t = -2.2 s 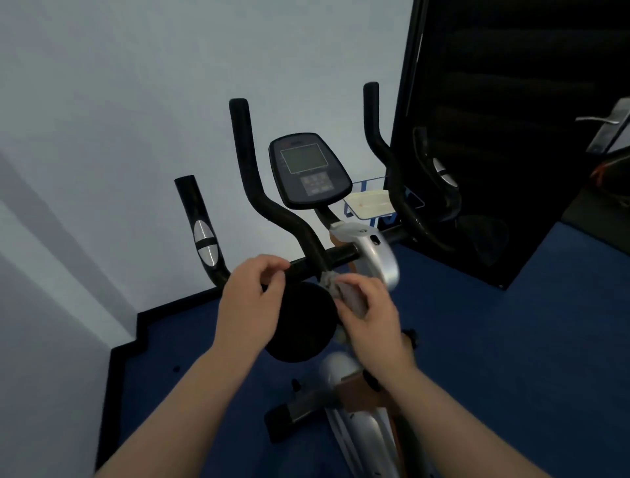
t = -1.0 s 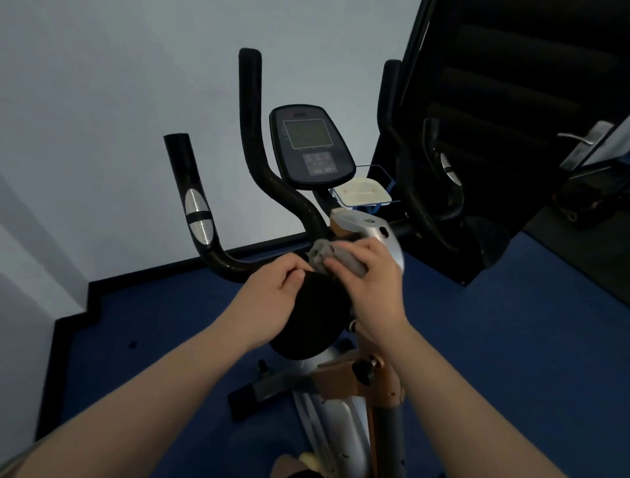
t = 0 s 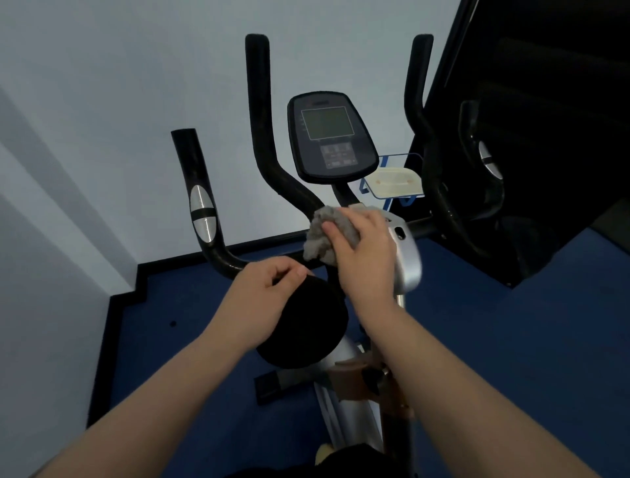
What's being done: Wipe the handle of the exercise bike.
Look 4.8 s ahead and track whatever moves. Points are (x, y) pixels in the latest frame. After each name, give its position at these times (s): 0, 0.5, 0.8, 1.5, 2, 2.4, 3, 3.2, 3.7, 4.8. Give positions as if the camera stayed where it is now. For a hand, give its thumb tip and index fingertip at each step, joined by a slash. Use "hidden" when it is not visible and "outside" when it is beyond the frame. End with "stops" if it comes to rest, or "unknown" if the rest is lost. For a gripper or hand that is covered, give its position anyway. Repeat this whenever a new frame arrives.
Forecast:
grey cleaning cloth: (329, 234) (306, 198) (296, 188) (290, 188) (283, 177) (281, 181) (290, 197) (278, 182) (286, 186) (343, 263)
left hand: (304, 265)/(317, 276) (293, 225)/(306, 231) (294, 242)/(306, 247) (298, 247)/(309, 256) (293, 247)/(303, 254) (290, 246)/(299, 255) (291, 260)/(305, 272) stops
right hand: (326, 225)/(329, 213) (304, 212)/(304, 185) (296, 187)/(295, 158) (285, 192)/(286, 163) (273, 171)/(272, 154) (271, 180)/(275, 177) (296, 203)/(283, 181) (271, 189)/(276, 178) (264, 185)/(279, 162) (331, 261)/(339, 253)

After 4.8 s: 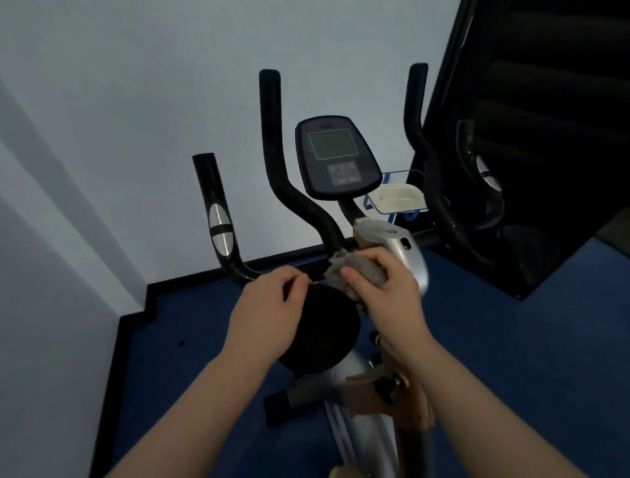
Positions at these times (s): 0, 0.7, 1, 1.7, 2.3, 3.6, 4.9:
grey cleaning cloth: (352, 272) (353, 260) (355, 238) (360, 240) (361, 291) (327, 240) (317, 234)
left hand: (303, 272)/(313, 279) (306, 270)/(313, 288) (305, 271)/(312, 289) (306, 272)/(312, 287) (305, 272)/(313, 285) (298, 224)/(299, 224) (330, 205)/(315, 183)
right hand: (341, 270)/(348, 262) (344, 256)/(352, 248) (349, 227)/(350, 219) (354, 225)/(354, 221) (347, 297)/(350, 274) (338, 261)/(332, 220) (323, 177)/(323, 166)

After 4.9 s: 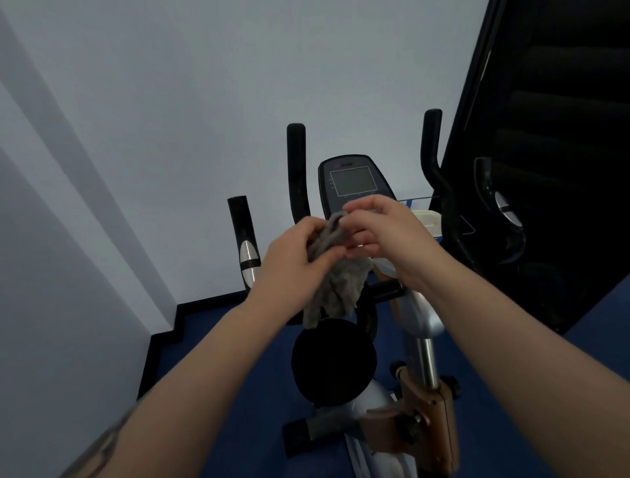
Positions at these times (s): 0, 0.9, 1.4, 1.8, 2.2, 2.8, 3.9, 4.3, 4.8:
grey cleaning cloth: (337, 273) (322, 251) (318, 248) (321, 249) (336, 250) (313, 243) (340, 259) (352, 284) (344, 274)
left hand: (349, 248)/(335, 226) (301, 241)/(292, 240) (291, 245)/(299, 238) (311, 232)/(305, 235) (310, 233)/(316, 240) (288, 238)/(296, 231) (312, 289)/(317, 282) (316, 295)/(323, 287) (317, 305)/(327, 299)
right hand: (343, 221)/(342, 211) (325, 247)/(337, 227) (320, 257)/(332, 229) (317, 262)/(322, 216) (325, 219)/(332, 222) (309, 240)/(321, 223) (343, 247)/(354, 252) (354, 274)/(368, 280) (341, 253)/(359, 260)

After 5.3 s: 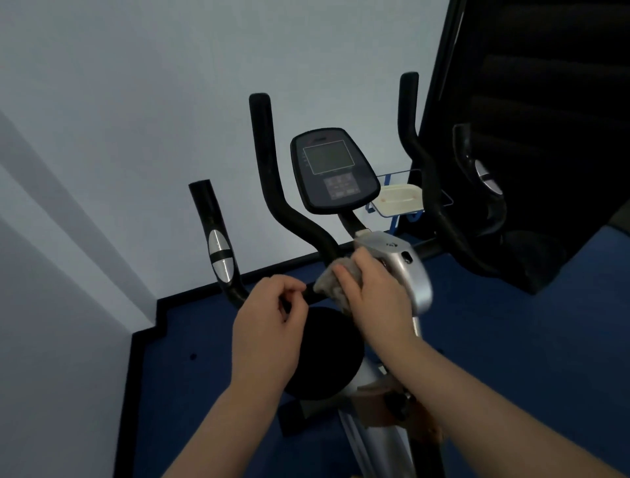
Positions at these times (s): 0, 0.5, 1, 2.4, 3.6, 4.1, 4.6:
grey cleaning cloth: (336, 280) (327, 266) (331, 275) (327, 266) (318, 254) (283, 223) (259, 191)
left hand: (299, 296)/(309, 290) (299, 294)/(309, 289) (298, 296)/(310, 290) (295, 293)/(305, 286) (295, 286)/(306, 279) (231, 185)/(238, 182) (231, 174)/(227, 198)
right hand: (337, 264)/(352, 278) (326, 243)/(344, 253) (333, 258)/(349, 271) (313, 254)/(341, 259) (312, 236)/(335, 247) (269, 206)/(295, 213) (245, 176)/(270, 183)

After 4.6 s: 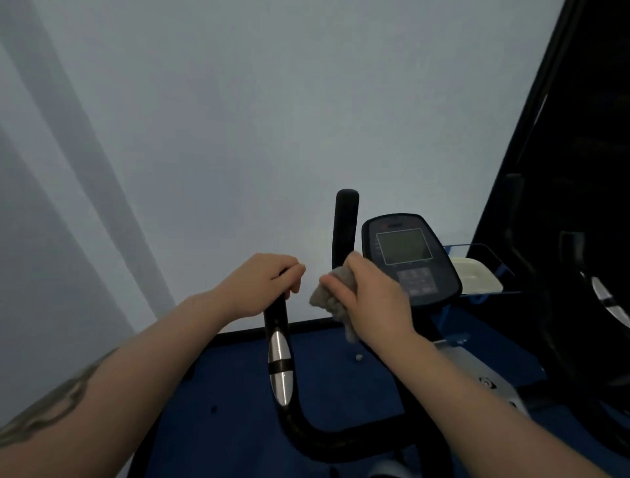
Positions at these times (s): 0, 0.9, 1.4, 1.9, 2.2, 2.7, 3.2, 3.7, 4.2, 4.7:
grey cleaning cloth: (334, 294) (339, 211) (337, 242) (345, 223) (342, 236) (342, 224) (340, 249) (348, 226) (338, 247) (345, 315)
left hand: (303, 265)/(295, 291) (298, 253)/(288, 288) (298, 252)/(289, 288) (296, 251)/(288, 286) (295, 250)/(289, 286) (296, 250)/(289, 285) (296, 250)/(289, 284) (295, 249)/(289, 284) (295, 249)/(291, 283) (285, 251)/(291, 280)
right hand: (321, 276)/(346, 285) (330, 196)/(359, 200) (326, 232)/(354, 233) (333, 211)/(358, 218) (329, 224)/(356, 227) (327, 213)/(355, 213) (328, 236)/(354, 243) (335, 205)/(363, 215) (323, 238)/(353, 240) (333, 314)/(357, 305)

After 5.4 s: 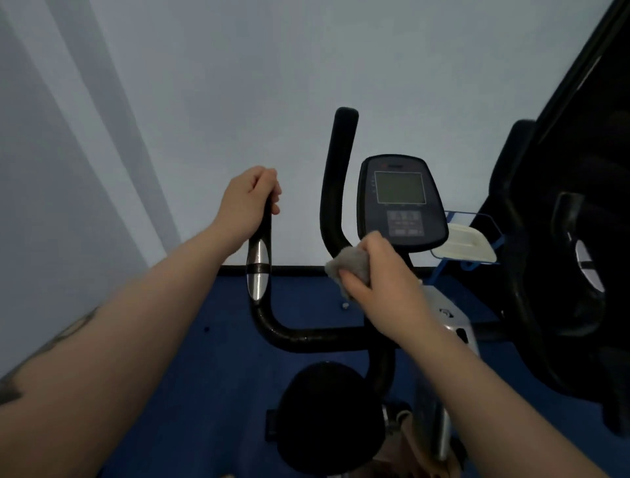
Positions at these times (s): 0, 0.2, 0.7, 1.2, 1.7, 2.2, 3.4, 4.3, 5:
grey cleaning cloth: (348, 266) (353, 291) (333, 331) (329, 333) (285, 321) (283, 328) (258, 256) (253, 199) (261, 268)
left hand: (274, 173)/(282, 193) (269, 219)/(266, 187) (286, 338)/(294, 328) (276, 344)/(287, 348) (279, 342)/(289, 347) (222, 254)/(234, 238) (243, 215)/(260, 181) (215, 172)/(257, 178) (241, 221)/(270, 208)
right hand: (338, 268)/(356, 263) (335, 298)/(357, 277) (330, 343)/(315, 325) (327, 344)/(323, 326) (275, 331)/(294, 319) (272, 325)/(280, 315) (246, 243)/(279, 240) (250, 188)/(262, 195) (262, 255)/(279, 269)

